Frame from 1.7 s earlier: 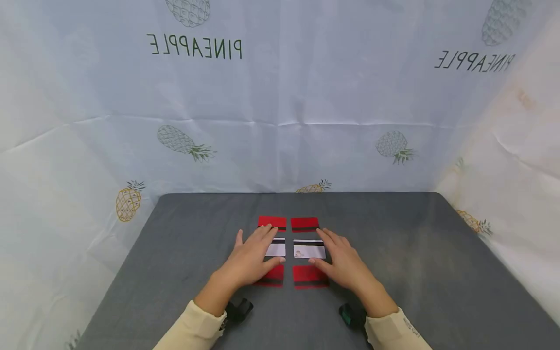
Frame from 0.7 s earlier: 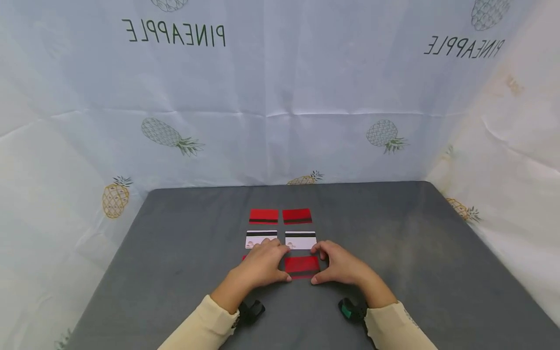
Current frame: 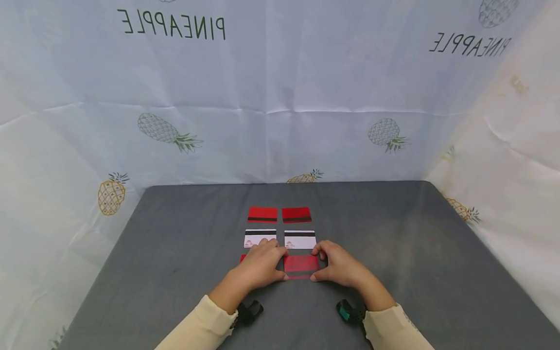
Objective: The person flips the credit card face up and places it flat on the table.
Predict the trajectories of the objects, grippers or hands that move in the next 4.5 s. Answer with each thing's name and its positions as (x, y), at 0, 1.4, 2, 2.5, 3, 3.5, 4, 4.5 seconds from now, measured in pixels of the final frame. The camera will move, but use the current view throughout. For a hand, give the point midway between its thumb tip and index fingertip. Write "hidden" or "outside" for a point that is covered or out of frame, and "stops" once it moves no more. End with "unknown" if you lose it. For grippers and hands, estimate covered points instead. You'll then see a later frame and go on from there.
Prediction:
red VIP card: (301, 267) (303, 261) (307, 259) (309, 257) (308, 258) (307, 255) stops
left hand: (287, 272) (293, 265) (299, 264) (302, 260) (303, 259) (302, 265) (296, 266) (293, 266)
right hand: (313, 270) (307, 266) (301, 265) (302, 261) (309, 258) (309, 256) (312, 253) (318, 254)

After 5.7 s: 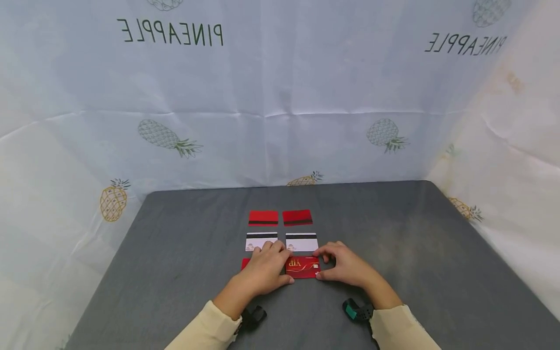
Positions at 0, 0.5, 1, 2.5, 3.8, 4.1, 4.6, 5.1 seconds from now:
left hand: (293, 272) (293, 269) (293, 271) (290, 247) (291, 247) (291, 246) (297, 243) (301, 240)
right hand: (315, 271) (314, 269) (314, 269) (311, 245) (309, 245) (308, 245) (301, 244) (300, 241)

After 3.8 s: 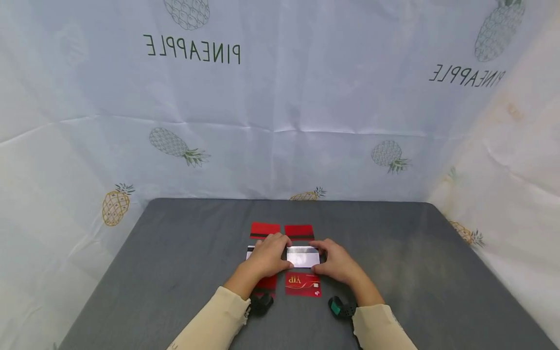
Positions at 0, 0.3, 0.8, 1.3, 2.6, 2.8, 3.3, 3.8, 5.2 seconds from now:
white floral card: (303, 257) (302, 256) (305, 254) (307, 252) (301, 249) (298, 247) (298, 249) (300, 251) (300, 257)
left hand: (292, 260) (292, 259) (298, 257) (303, 254) (295, 259) (291, 256) (290, 258) stops
right hand: (310, 259) (309, 259) (302, 257) (302, 254) (308, 246) (312, 243) (313, 248) (309, 247) (307, 259)

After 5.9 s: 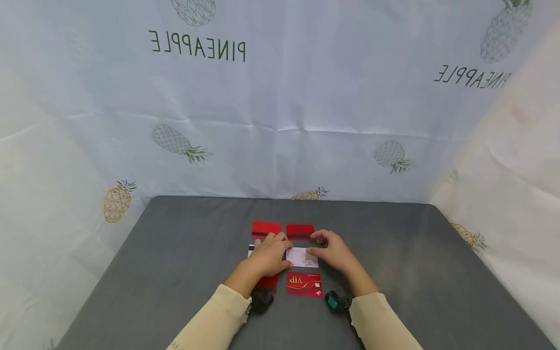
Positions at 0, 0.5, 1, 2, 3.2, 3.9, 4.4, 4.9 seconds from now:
left hand: (294, 260) (294, 260) (289, 233) (292, 234) (300, 233) (301, 237) (297, 236) (293, 234)
right hand: (309, 246) (308, 235) (309, 237) (308, 234) (304, 227) (308, 227) (310, 229) (309, 234)

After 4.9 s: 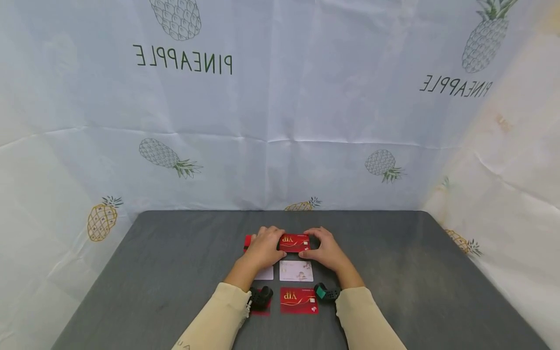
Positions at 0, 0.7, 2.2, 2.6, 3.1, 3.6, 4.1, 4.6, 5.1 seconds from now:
left hand: (286, 245) (285, 248) (245, 245) stops
right hand: (302, 245) (303, 248) (302, 250) (302, 248) (278, 241) (268, 244) (265, 249) stops

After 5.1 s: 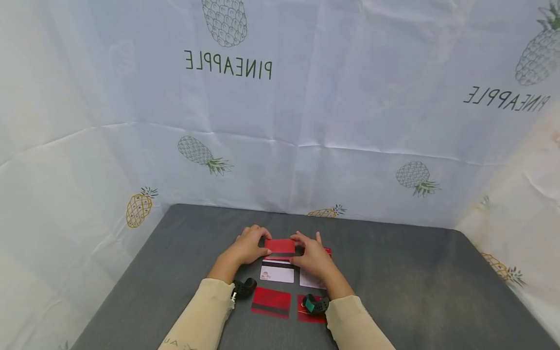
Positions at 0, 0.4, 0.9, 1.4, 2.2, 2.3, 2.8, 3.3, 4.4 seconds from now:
red card with red-and-white front: (280, 248) (279, 244) (286, 243) (291, 245) (288, 243) (288, 243) (280, 241) (280, 247) (279, 247)
left hand: (270, 249) (270, 248) (278, 246) (286, 250) (281, 250) (281, 250) (270, 246) stops
right hand: (289, 251) (289, 247) (290, 247) (286, 248) (288, 246) (289, 245) (290, 241) (290, 252) (288, 264)

